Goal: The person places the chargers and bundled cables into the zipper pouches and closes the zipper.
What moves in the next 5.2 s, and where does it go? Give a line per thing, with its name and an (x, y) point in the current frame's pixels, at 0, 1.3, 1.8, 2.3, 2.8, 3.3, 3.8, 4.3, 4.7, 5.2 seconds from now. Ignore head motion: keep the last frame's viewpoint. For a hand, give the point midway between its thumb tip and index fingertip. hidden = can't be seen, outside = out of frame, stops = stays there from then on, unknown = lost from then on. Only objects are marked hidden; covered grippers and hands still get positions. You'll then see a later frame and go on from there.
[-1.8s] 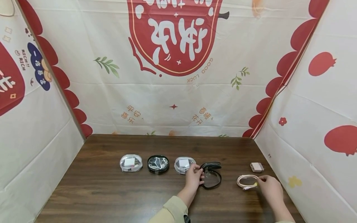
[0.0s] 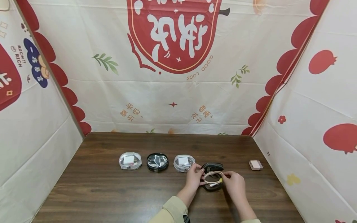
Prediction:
pink charger: (255, 165) (255, 165) (255, 165) (255, 165) (255, 164) (255, 165) (254, 168) (249, 171) (244, 174) (233, 177)
right hand: (229, 175) (227, 178) (245, 173) (262, 167) (261, 164) (260, 166) (260, 169) (257, 172) (252, 175) (240, 178)

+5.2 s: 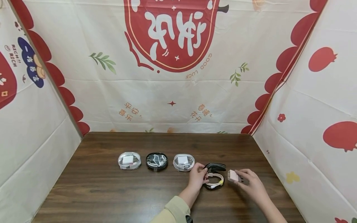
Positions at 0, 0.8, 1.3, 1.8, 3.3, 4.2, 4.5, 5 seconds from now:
pink charger: (233, 176) (220, 180) (216, 181) (214, 181) stops
left hand: (213, 169) (212, 169) (213, 170) (213, 170) (209, 173) (210, 174) stops
right hand: (240, 177) (228, 182) (224, 183) (221, 183) (216, 179) (216, 185) (216, 186) unknown

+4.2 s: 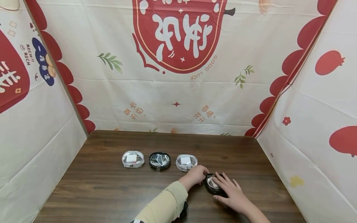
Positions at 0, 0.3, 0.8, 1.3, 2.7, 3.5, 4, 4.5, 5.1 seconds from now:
left hand: (212, 176) (211, 177) (211, 177) (211, 178) (208, 187) (206, 181) (206, 184) (208, 190) (205, 184)

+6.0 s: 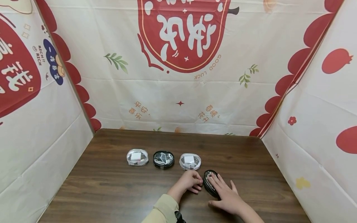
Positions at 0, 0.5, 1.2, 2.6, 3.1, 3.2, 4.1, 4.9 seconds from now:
left hand: (207, 183) (212, 190) (210, 189) (209, 191) (209, 194) (209, 194) (204, 184) (207, 190)

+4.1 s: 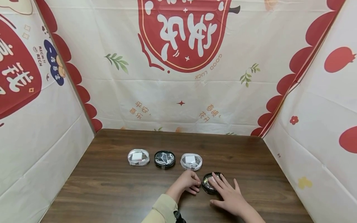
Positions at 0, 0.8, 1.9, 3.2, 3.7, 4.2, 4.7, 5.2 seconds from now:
black zipper pouch: (213, 183) (213, 183) (212, 185) (212, 185) (211, 185) (213, 185) (215, 185) (220, 174)
left hand: (205, 184) (209, 190) (207, 184) (208, 190) (208, 188) (206, 180) (209, 180) (215, 175)
right hand: (214, 190) (214, 189) (215, 190) (214, 190) (213, 189) (221, 184) (227, 187) (230, 176)

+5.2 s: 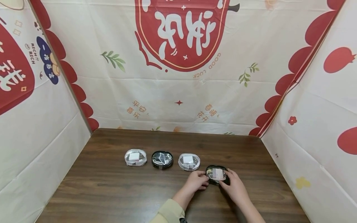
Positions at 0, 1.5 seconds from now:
black zipper pouch: (218, 174) (217, 164)
right hand: (228, 177) (228, 167)

